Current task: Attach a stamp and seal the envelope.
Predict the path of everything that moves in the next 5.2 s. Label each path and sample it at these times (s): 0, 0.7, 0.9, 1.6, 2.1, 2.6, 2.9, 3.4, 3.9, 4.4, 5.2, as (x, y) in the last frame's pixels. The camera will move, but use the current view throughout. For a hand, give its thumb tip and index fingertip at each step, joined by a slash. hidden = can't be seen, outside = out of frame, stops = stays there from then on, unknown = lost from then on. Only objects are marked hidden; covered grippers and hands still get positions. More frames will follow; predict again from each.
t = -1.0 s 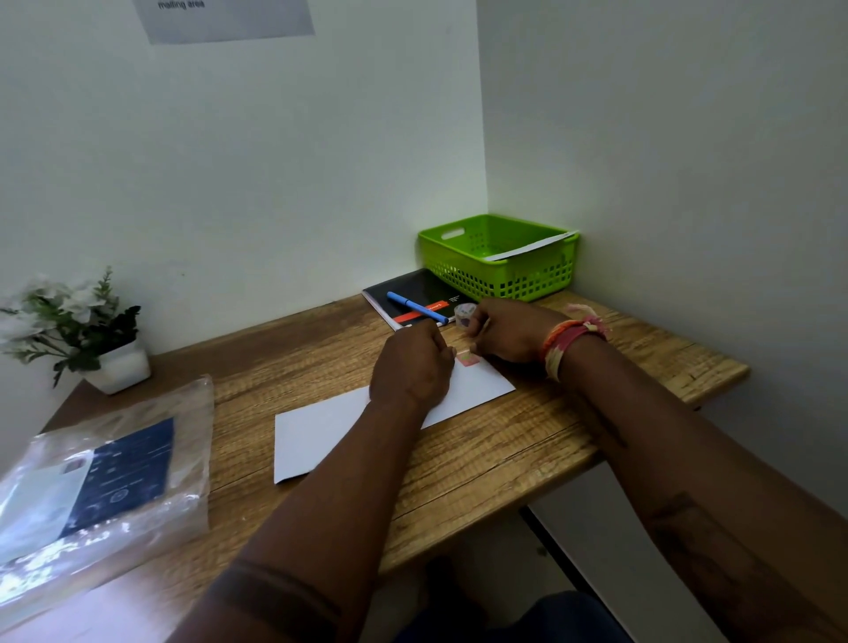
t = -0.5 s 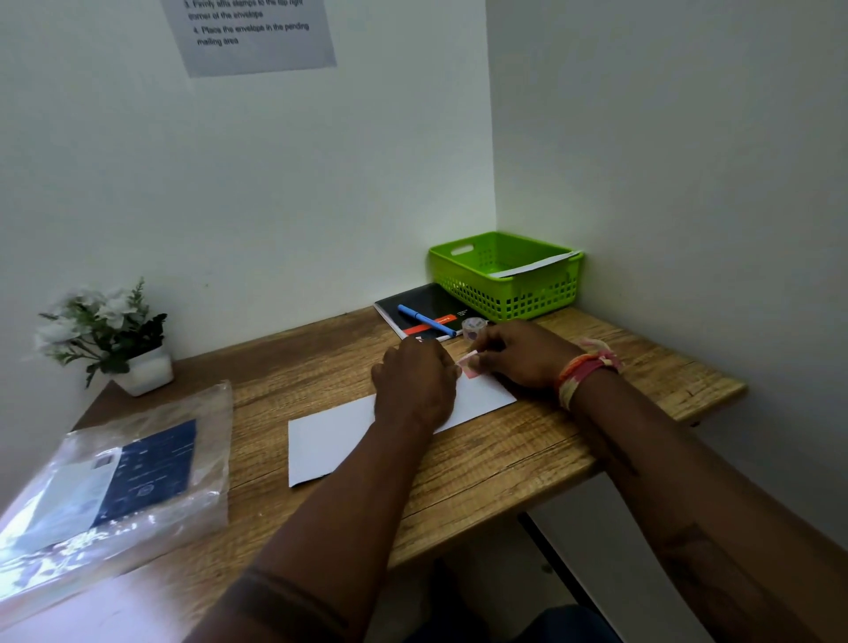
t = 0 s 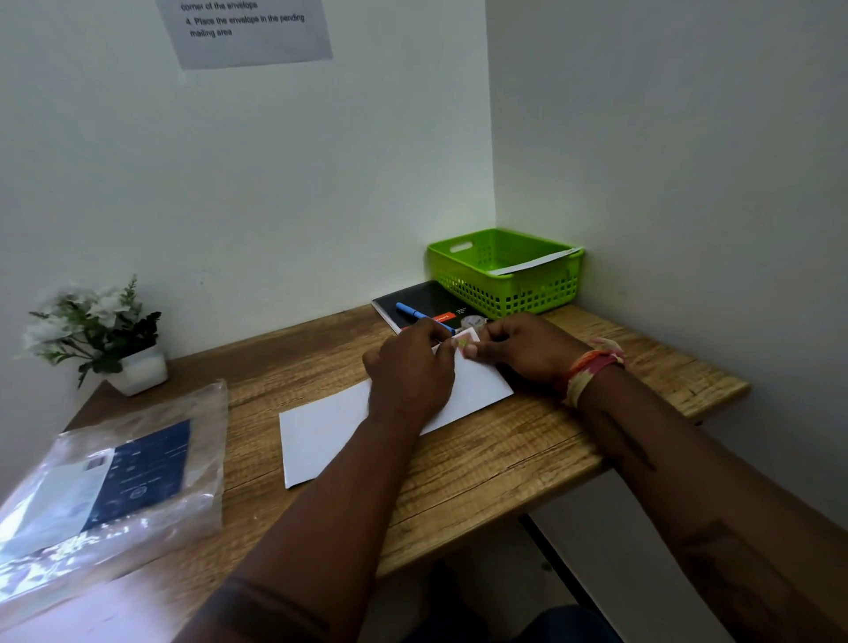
white stamped envelope: (391, 414) (393, 415) (398, 415) (398, 416) (397, 415) (398, 414) (415, 377) (421, 366) (440, 352) (439, 336) (399, 343)
left hand: (450, 333)/(447, 331) (445, 331)/(446, 333) (458, 336)/(456, 341) (454, 341)/(454, 342) (448, 338)/(449, 339) (450, 338)/(450, 337) (380, 336)/(384, 319) (305, 364)/(291, 365) (330, 358)/(332, 367) (329, 355)/(332, 361) (367, 374)/(366, 364)
right hand: (461, 349)/(469, 361) (472, 338)/(469, 353) (462, 331)/(465, 353) (473, 339)/(467, 351) (461, 346)/(469, 362) (461, 352)/(455, 348) (478, 329)/(475, 336) (495, 320)/(487, 322) (511, 313)/(506, 313) (520, 303)/(505, 311) (430, 367)/(428, 379)

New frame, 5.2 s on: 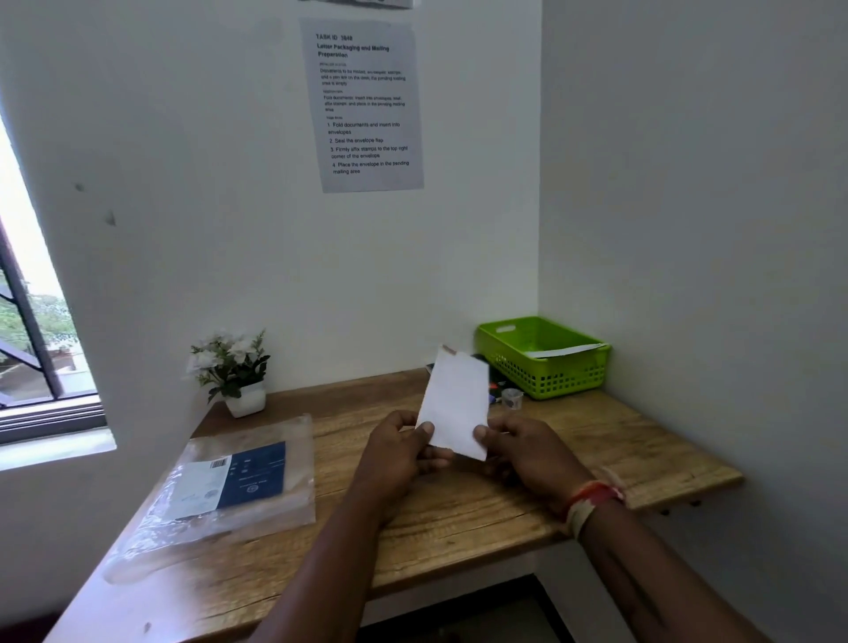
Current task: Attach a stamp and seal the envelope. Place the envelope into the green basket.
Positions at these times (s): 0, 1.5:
white stamped envelope: (454, 403) (556, 348)
left hand: (430, 422)/(429, 415) (532, 339)/(538, 357)
right hand: (478, 423)/(475, 433) (574, 341)/(580, 345)

